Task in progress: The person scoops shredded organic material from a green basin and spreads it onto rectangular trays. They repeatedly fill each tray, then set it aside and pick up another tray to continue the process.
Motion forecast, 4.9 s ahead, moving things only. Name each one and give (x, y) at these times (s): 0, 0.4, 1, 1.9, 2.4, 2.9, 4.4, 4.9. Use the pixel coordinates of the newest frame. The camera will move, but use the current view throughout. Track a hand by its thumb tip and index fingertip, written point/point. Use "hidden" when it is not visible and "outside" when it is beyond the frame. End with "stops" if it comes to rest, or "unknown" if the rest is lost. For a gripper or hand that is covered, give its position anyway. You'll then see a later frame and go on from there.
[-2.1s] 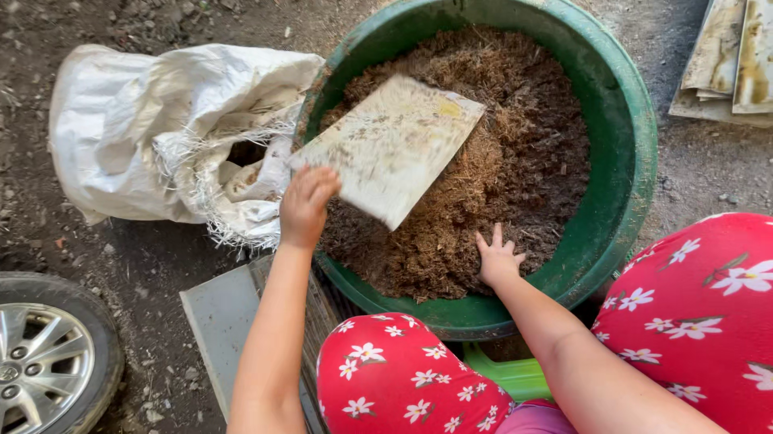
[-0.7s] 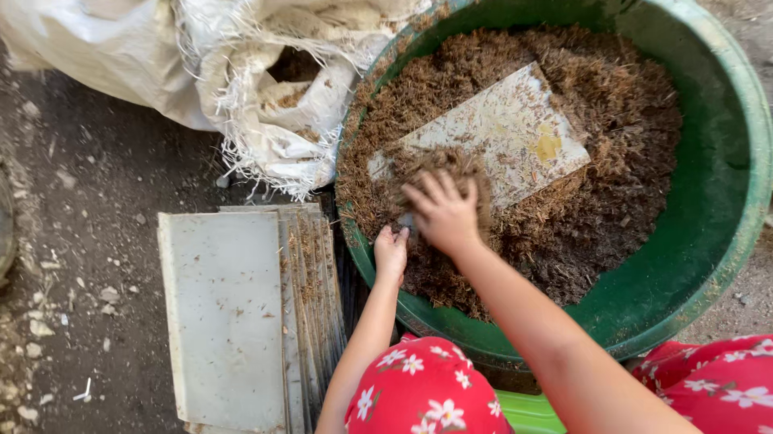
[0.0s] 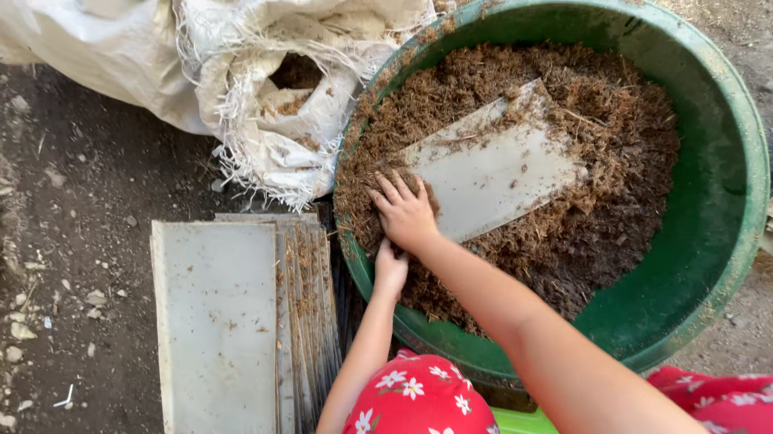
rectangular white-grey tray: (486, 169) (472, 186) (477, 175) (511, 167) (511, 165) (497, 178) (483, 163) (496, 169)
handful of shredded brown fibre: (401, 193) (544, 99) (601, 189) (431, 205) (465, 117) (551, 128) (449, 251) (433, 153)
left hand: (411, 247)/(399, 230) (409, 256)/(387, 242) (406, 247)/(388, 231) (426, 244)/(415, 229) (426, 240)/(414, 223) (427, 241)/(408, 229) (399, 231)/(397, 224) (401, 254)/(386, 237)
right hand: (390, 202)/(374, 181) (516, 114)/(528, 86) (541, 168)/(559, 141) (429, 224)/(410, 201) (438, 126)/(446, 108) (510, 130)/(527, 107) (450, 289)/(449, 242) (433, 191)/(422, 174)

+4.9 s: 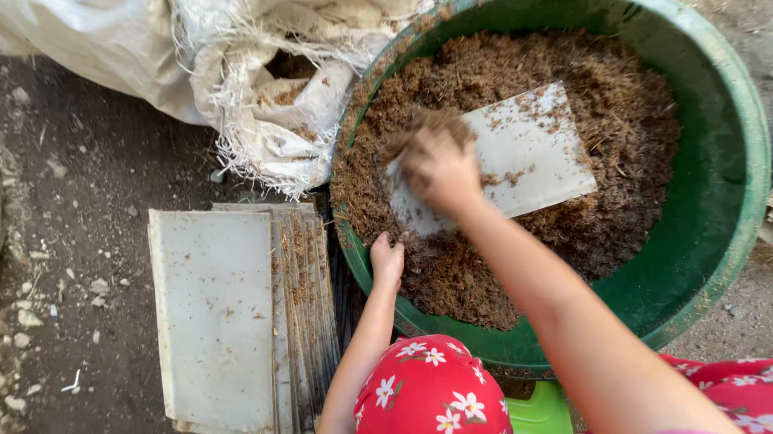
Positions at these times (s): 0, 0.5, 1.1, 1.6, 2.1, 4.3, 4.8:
rectangular white-grey tray: (495, 159) (491, 161) (482, 159) (477, 151) (484, 140) (294, 382) (269, 373)
handful of shredded brown fibre: (430, 142) (397, 156) (485, 176) (595, 143) hidden hidden hidden
left hand: (400, 244)/(385, 228) (398, 247)/(384, 233) (398, 245)/(383, 232) (385, 182)/(371, 171) (414, 137)/(395, 118) (335, 417)/(339, 408) (331, 328)/(337, 318)
right hand: (430, 181)/(420, 164) (414, 172)/(400, 149) (474, 197)/(477, 177) (573, 145)/(589, 117) (618, 127)/(635, 101) (691, 85)/(693, 42) (702, 110)/(700, 64)

